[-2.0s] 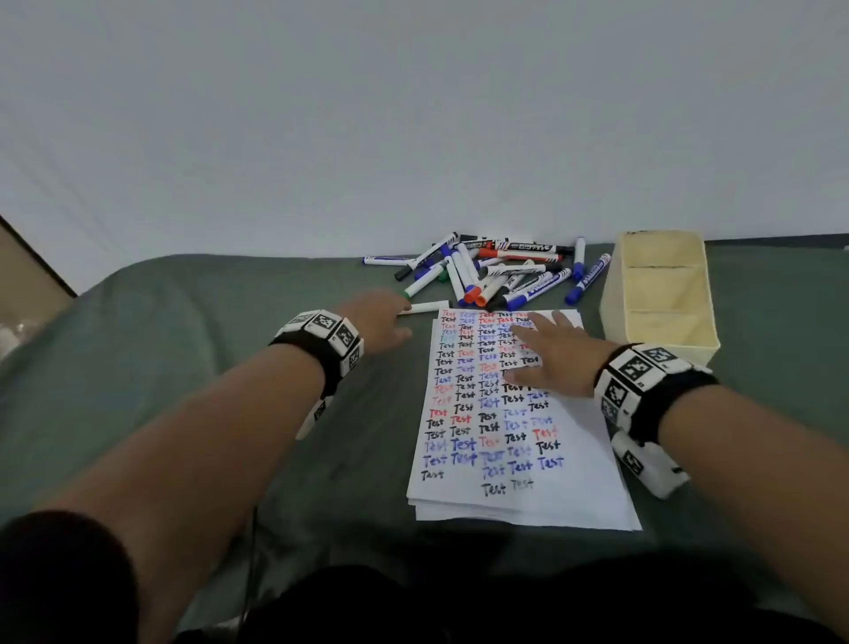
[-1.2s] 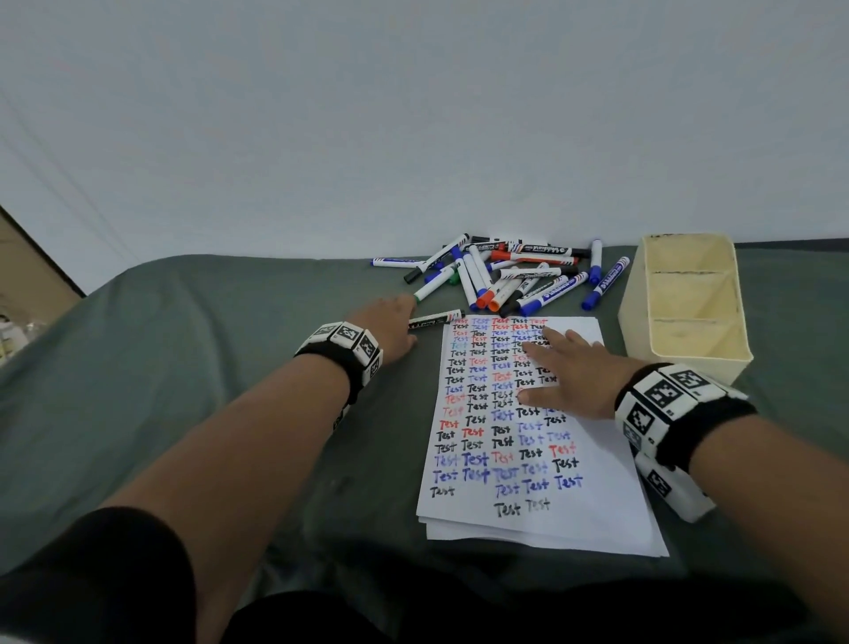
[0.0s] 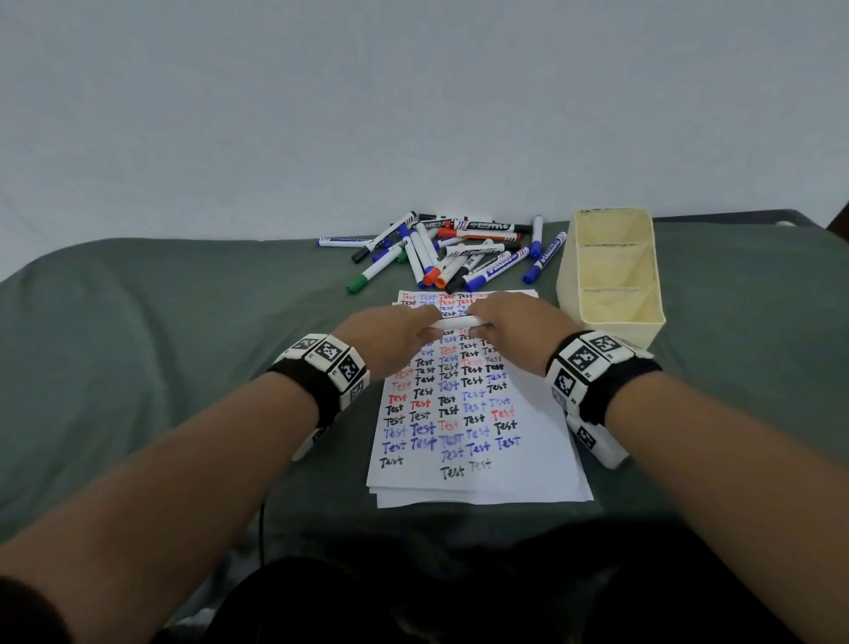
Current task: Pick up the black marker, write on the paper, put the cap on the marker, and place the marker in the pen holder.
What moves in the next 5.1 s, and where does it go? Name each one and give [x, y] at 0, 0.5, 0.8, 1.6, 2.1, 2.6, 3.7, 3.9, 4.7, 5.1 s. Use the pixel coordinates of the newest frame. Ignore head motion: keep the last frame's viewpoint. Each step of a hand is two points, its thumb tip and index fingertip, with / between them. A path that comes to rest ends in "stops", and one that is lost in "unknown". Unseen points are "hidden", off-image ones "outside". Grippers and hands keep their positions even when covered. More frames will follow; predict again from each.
black marker: [456, 323] [451, 317] [450, 315] [451, 309] [488, 282] [493, 295] [537, 259] [540, 264] [532, 265] [531, 266]
black marker cap: hidden hidden [349, 310] [314, 320] [292, 326] stops
left hand: [438, 328]/[428, 332] [422, 333]/[404, 292] [339, 320]/[345, 303] [324, 323]/[325, 299] [440, 348]/[419, 298] [450, 353]/[418, 305] [447, 349]/[428, 298] stops
right hand: [469, 328]/[477, 331] [473, 324]/[482, 328] [473, 322]/[483, 326] [472, 317]/[485, 323] [499, 299]/[521, 313] [503, 313]/[513, 325] [503, 267]/[506, 264] [502, 278]/[506, 276] stops

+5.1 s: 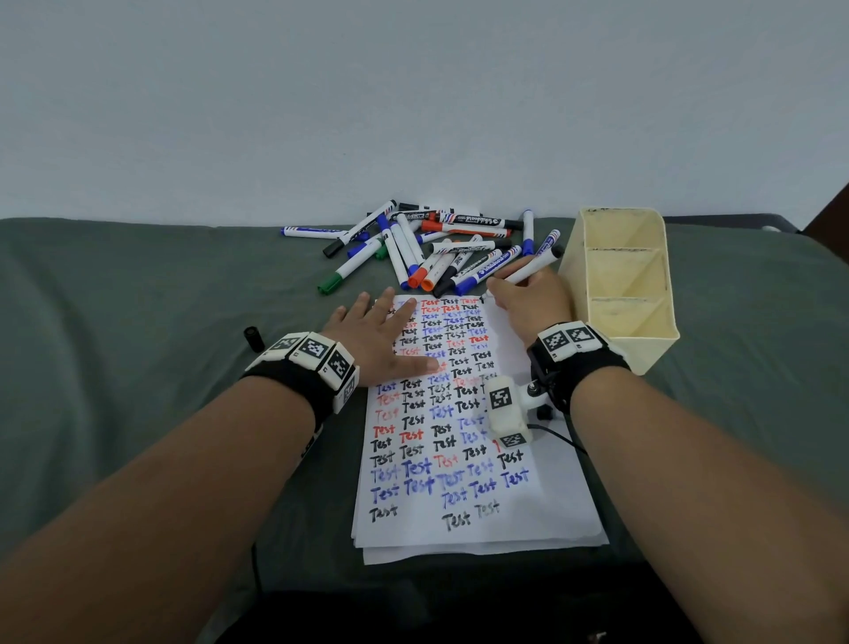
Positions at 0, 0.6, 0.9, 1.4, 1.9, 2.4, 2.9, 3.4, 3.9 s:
black marker: [528, 270] [532, 267] [532, 269] [536, 269] [537, 270] [537, 269] [533, 267] [502, 285] [492, 274]
black marker cap: [255, 339] [255, 339] [255, 339] [255, 339] [255, 339] [255, 339] [255, 339] [281, 322] [311, 304]
left hand: [438, 365]/[413, 301] [438, 363]/[412, 301] [437, 364]/[412, 301] [438, 364]/[412, 301] [440, 364]/[413, 300] [437, 365]/[412, 301] [434, 361]/[407, 293] [331, 319]/[320, 287] [302, 295]/[307, 296]
right hand: [495, 278]/[496, 280] [500, 280]/[502, 277] [499, 281]/[501, 280] [502, 281]/[503, 280] [506, 283]/[504, 281] [507, 288]/[503, 284] [488, 275]/[495, 268] [449, 294]/[461, 294] [464, 271]/[468, 267]

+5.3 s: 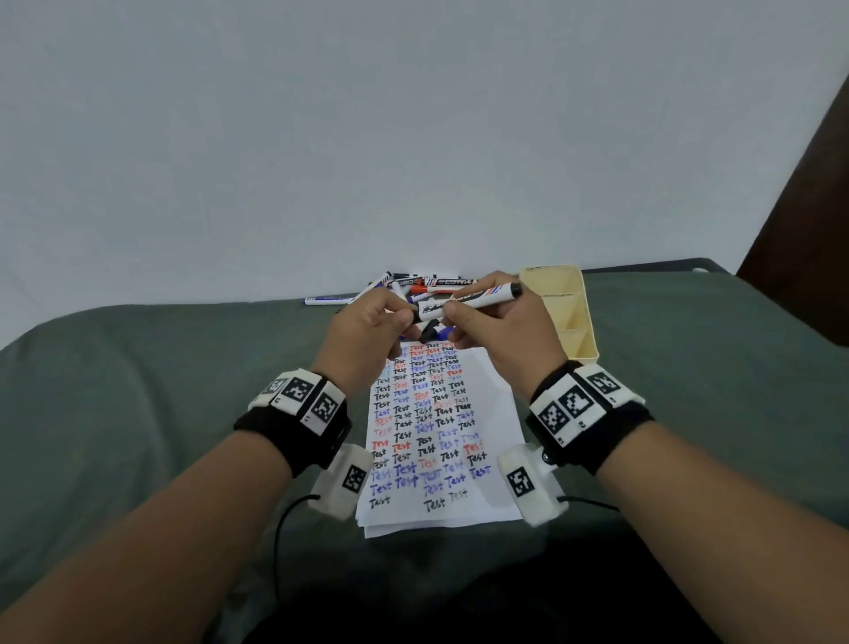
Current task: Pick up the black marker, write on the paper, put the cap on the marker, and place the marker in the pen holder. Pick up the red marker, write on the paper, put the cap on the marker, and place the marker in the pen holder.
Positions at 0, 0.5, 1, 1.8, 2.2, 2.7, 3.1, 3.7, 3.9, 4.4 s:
black marker: [467, 303] [552, 237] [540, 278] [571, 287] stops
black marker cap: [411, 313] [528, 263] hidden hidden hidden hidden hidden hidden hidden hidden
stack of written-on paper: [436, 432] [436, 432] [436, 432] [441, 429] [440, 428] [422, 434] [399, 442] stops
left hand: [403, 313]/[410, 316] [425, 400]/[394, 362] [426, 407]/[394, 363] [413, 373]/[376, 361] [410, 372]/[378, 361] [391, 383]/[362, 370] [369, 398]/[340, 376] [372, 375]/[353, 350] [388, 352]/[376, 330] [412, 338]/[415, 315]
right hand: [448, 306]/[460, 301] [548, 244]/[569, 208] [528, 288]/[550, 257] [458, 373]/[494, 343] [466, 368]/[494, 351] [448, 374]/[473, 353] [423, 383]/[453, 353] [434, 391]/[454, 352] [431, 398]/[455, 356] [428, 400]/[453, 356]

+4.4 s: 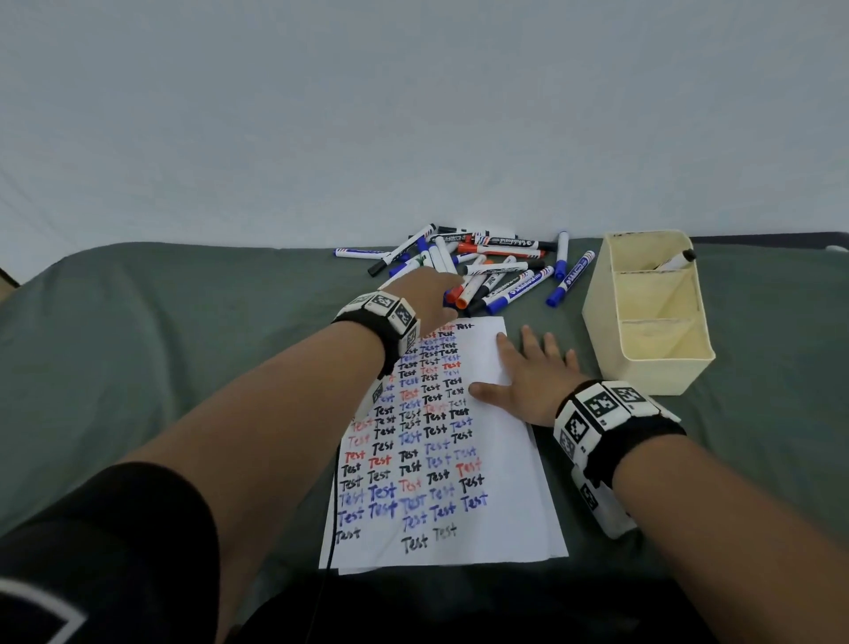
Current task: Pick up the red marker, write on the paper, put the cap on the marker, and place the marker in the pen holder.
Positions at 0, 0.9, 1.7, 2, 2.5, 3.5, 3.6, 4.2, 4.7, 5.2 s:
red marker: [462, 288] [433, 278] [481, 329] [477, 335] [472, 334] [479, 327] [482, 324] [502, 325] [518, 280] [505, 294]
red marker cap: [454, 296] [393, 285] hidden hidden hidden hidden hidden [293, 344] stops
left hand: [456, 308]/[461, 280] [382, 291]/[386, 291] [469, 329]/[458, 325] [466, 337]/[455, 335] [418, 329]/[401, 305] [352, 349]/[346, 307] [386, 363]/[378, 315] [430, 392]/[409, 331] stops
right hand: [470, 386]/[502, 333] [475, 359]/[503, 292] [490, 338]/[490, 338] [483, 343]/[482, 342] [487, 342]/[488, 339] [487, 342]/[485, 331] [489, 339]/[481, 310] [483, 360]/[482, 294] [513, 264]/[502, 279] [466, 314]/[472, 315]

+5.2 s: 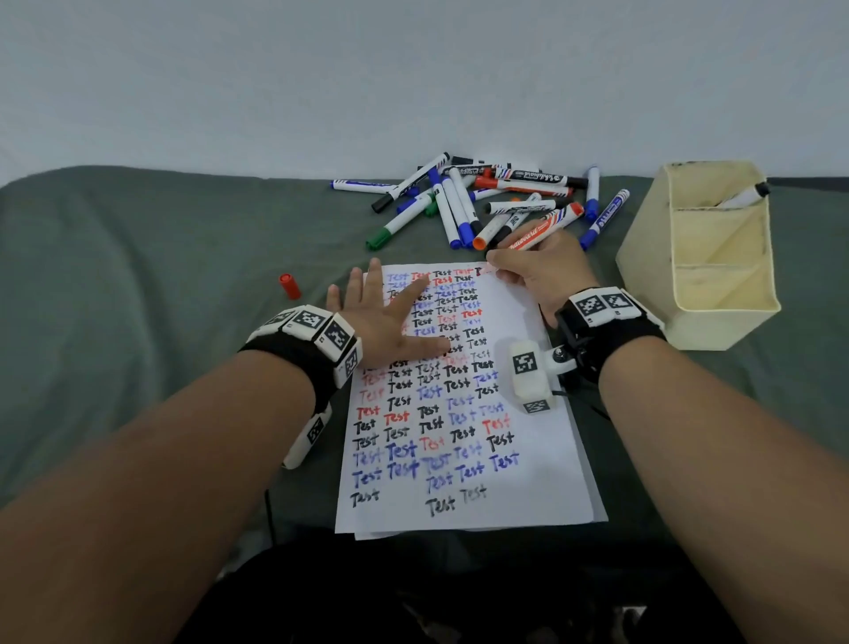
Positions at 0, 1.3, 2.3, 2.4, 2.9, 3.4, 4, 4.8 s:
red marker: [539, 234] [541, 233] [549, 233] [550, 233] [548, 233] [550, 232] [569, 236] [542, 285]
right hand: [488, 257]/[496, 258] [491, 254]/[500, 257] [499, 253]/[505, 256] [502, 252]/[507, 255] [501, 253]/[507, 257] [506, 258]/[510, 257] [516, 248]/[523, 250] [527, 280]/[535, 275]

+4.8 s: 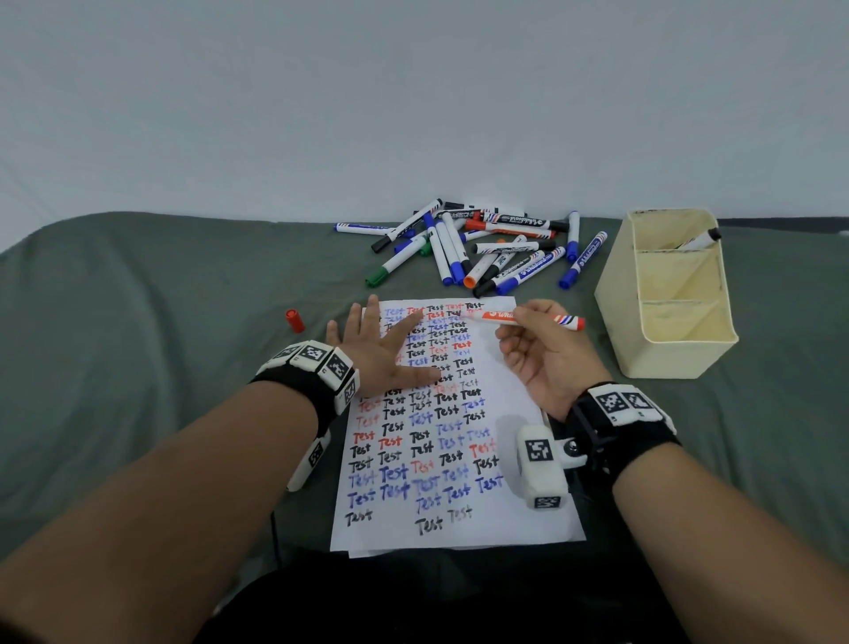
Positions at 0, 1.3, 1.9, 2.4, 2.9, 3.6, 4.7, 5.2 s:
red marker: [524, 319] [495, 324] [498, 322] [498, 322] [499, 317] [495, 315] [670, 217] [694, 234]
red marker cap: [295, 320] [353, 313] [420, 307] [437, 317] [447, 313] [438, 311] hidden hidden
left hand: [439, 376]/[418, 315] [342, 303]/[339, 302] [409, 299]/[409, 297] [424, 312]/[426, 312] [431, 301]/[431, 310] [445, 383]/[416, 311] [450, 374]/[420, 308] [450, 375]/[420, 308]
right hand: [511, 314]/[517, 310] [495, 326]/[497, 315] [498, 325]/[499, 314] [499, 326]/[501, 315] [506, 320]/[508, 311] [501, 320]/[509, 310] [678, 201]/[676, 178] [536, 242]/[544, 184]

